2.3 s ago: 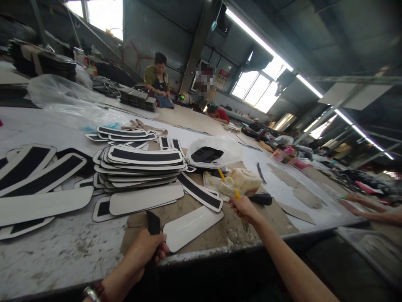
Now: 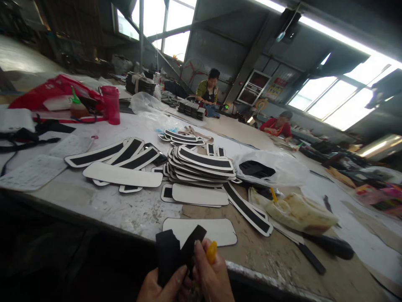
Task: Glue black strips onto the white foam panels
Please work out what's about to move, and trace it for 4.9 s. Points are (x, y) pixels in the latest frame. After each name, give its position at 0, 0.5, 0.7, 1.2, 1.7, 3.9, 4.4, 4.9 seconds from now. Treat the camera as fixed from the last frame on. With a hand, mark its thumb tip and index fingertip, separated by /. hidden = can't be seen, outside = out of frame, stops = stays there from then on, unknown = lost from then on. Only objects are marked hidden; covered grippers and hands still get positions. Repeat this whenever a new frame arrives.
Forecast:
yellow-handled glue brush: (209, 258) (241, 225) (200, 221) (181, 216) (188, 220) (244, 223) (252, 250) (261, 270)
bundle of black strips: (142, 236) (137, 251) (146, 234) (152, 226) (156, 222) hidden (142, 229) (155, 209)
white foam panel: (200, 232) (200, 232) (200, 232) (200, 232) (199, 232) (192, 237) (198, 234) (204, 242)
black strip: (191, 246) (230, 243) (203, 242) (195, 236) (196, 237) (192, 235) (198, 232) (204, 240)
right hand: (200, 239)/(201, 255) (221, 224)/(227, 235) (193, 228)/(203, 234) (176, 224)/(184, 227) (187, 233)/(193, 232) (237, 217)/(239, 228) (234, 223)/(243, 234) (252, 238)/(256, 250)

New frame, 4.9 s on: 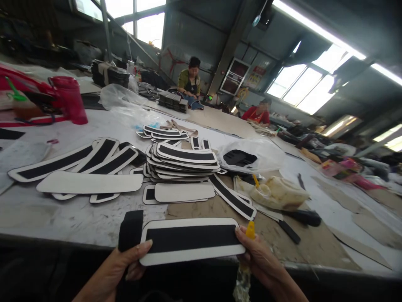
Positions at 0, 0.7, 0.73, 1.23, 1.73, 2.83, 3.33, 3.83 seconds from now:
yellow-handled glue brush: (246, 258) (276, 220) (273, 218) (263, 215) (191, 236) (180, 257) (153, 212) (145, 211)
bundle of black strips: (133, 217) (148, 192) (148, 192) (134, 210) (86, 255) hidden (90, 238) (105, 221)
white foam panel: (192, 240) (231, 233) stops
white foam panel: (185, 192) (186, 191) (186, 191) (190, 203) (163, 226) stops
black strip: (192, 238) (233, 231) stops
black strip: hidden hidden hidden hidden hidden (169, 239) (152, 233) (159, 229)
right hand: (236, 229)/(241, 239) (264, 215)/(269, 226) (261, 212)/(265, 224) (247, 208)/(252, 224) (172, 238)/(177, 253) (173, 229)/(178, 241) (144, 225)/(156, 224) (141, 223)/(148, 222)

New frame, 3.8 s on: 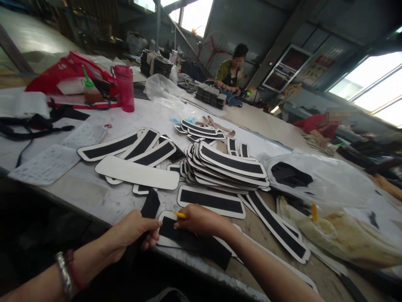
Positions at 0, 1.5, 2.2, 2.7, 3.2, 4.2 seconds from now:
yellow-handled glue brush: (182, 216) (230, 224) (232, 224) (262, 238) (262, 227) outside
bundle of black strips: (146, 218) hidden (153, 213) (153, 213) (148, 216) hidden
white foam panel: (198, 234) (191, 229) (192, 229) (192, 228) (200, 226) (202, 239)
black strip: (196, 242) (187, 227) (189, 227) (190, 225) (199, 223) (202, 235)
right hand: (177, 228)/(184, 230) (224, 226)/(227, 227) (227, 230)/(231, 229) (237, 225)/(242, 226) (242, 224)/(254, 236) (279, 259)/(278, 270)

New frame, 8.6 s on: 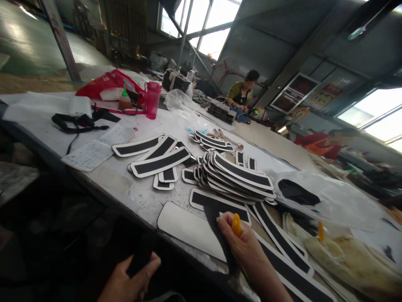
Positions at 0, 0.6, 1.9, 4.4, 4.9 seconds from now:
yellow-handled glue brush: (237, 239) (180, 209) (224, 233) (237, 232) (238, 230)
bundle of black strips: (142, 258) (151, 201) (160, 202) hidden hidden
black strip: (221, 232) (193, 233) (197, 226) stops
left hand: (160, 256)/(158, 263) (162, 211)/(155, 222) (172, 212)/(165, 228) unknown
right hand: (214, 218)/(221, 235) (177, 213)/(179, 216) (223, 233)/(223, 237) (231, 233)/(234, 236) (234, 232)/(237, 233)

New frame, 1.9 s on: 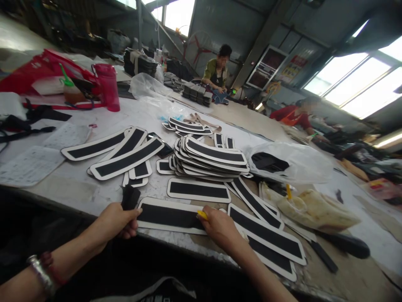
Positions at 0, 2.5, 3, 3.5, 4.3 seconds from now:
yellow-handled glue brush: (203, 216) (217, 211) (217, 209) (234, 212) (315, 264)
bundle of black strips: (129, 202) hidden hidden hidden (198, 212)
white foam panel: (177, 216) (176, 215) (174, 216) (179, 213) (242, 238)
black strip: (175, 216) (178, 216) (176, 215) (180, 214) (251, 239)
right hand: (202, 216)/(204, 219) (211, 214)/(214, 215) (214, 212)/(217, 212) (215, 208)/(225, 216) (293, 239)/(285, 248)

